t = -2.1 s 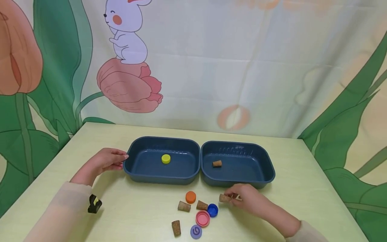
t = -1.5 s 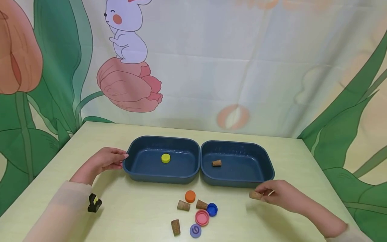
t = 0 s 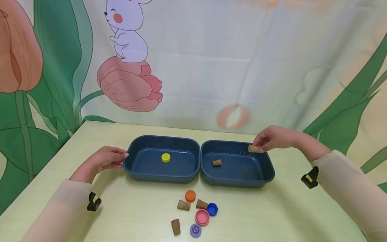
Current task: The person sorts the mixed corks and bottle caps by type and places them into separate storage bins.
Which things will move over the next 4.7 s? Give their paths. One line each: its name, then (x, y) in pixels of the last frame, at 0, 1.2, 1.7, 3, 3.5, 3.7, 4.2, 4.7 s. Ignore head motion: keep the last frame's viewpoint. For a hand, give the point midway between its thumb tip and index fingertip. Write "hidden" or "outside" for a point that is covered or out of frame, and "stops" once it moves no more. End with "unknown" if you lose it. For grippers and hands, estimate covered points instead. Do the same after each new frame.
brown cork: (254, 149) (233, 148) (229, 153) (226, 158) stops
right hand: (245, 146) (226, 144) (223, 148) (219, 152) (219, 153) (220, 153) (223, 151) (229, 141)

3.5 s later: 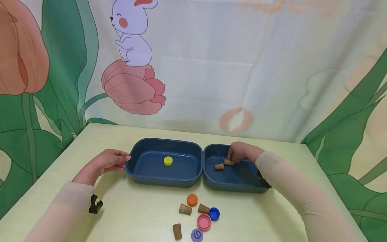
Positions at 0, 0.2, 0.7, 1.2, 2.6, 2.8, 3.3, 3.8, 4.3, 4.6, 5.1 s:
right hand: (222, 157) (222, 157) (225, 155) (232, 144) (227, 180) (222, 186) (214, 196) (209, 203) (208, 205) (209, 205) (211, 201)

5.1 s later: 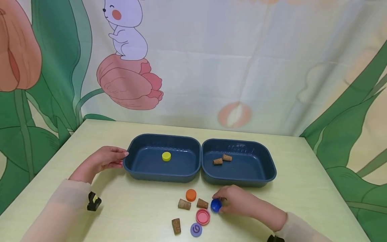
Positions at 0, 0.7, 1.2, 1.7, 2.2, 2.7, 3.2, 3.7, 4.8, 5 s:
blue bottle cap: (216, 205) (223, 185) (217, 162) (210, 148) (199, 136) (187, 130) (178, 129) (173, 135) (155, 147) (154, 150)
right hand: (209, 196) (215, 179) (211, 159) (204, 145) (195, 134) (184, 129) (176, 128) (171, 133) (154, 143) (154, 146)

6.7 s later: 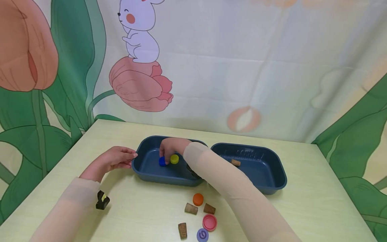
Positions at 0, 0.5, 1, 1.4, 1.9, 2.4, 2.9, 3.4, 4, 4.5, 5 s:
right hand: (163, 156) (163, 150) (164, 138) (168, 135) (182, 140) (197, 155) (205, 175) (208, 188) (206, 196) (204, 198) (203, 199)

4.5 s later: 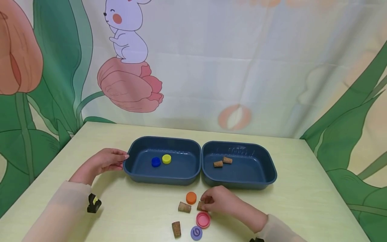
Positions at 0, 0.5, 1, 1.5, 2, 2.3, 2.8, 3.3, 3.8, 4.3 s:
brown cork: (202, 206) (202, 206) (203, 204) (215, 195) (227, 188) (233, 184) (240, 159) (237, 149) (232, 153) (231, 162)
right hand: (196, 196) (196, 197) (197, 195) (208, 189) (219, 182) (225, 178) (230, 156) (228, 146) (224, 149) (222, 157)

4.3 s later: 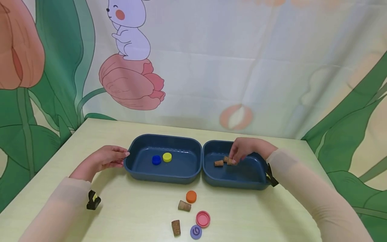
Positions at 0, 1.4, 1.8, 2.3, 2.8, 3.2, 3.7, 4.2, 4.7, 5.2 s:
brown cork: (232, 161) (228, 168) stops
right hand: (223, 156) (220, 163) (219, 162) (220, 162) (226, 159) (233, 152) (236, 154) (231, 174) (222, 190) (210, 206)

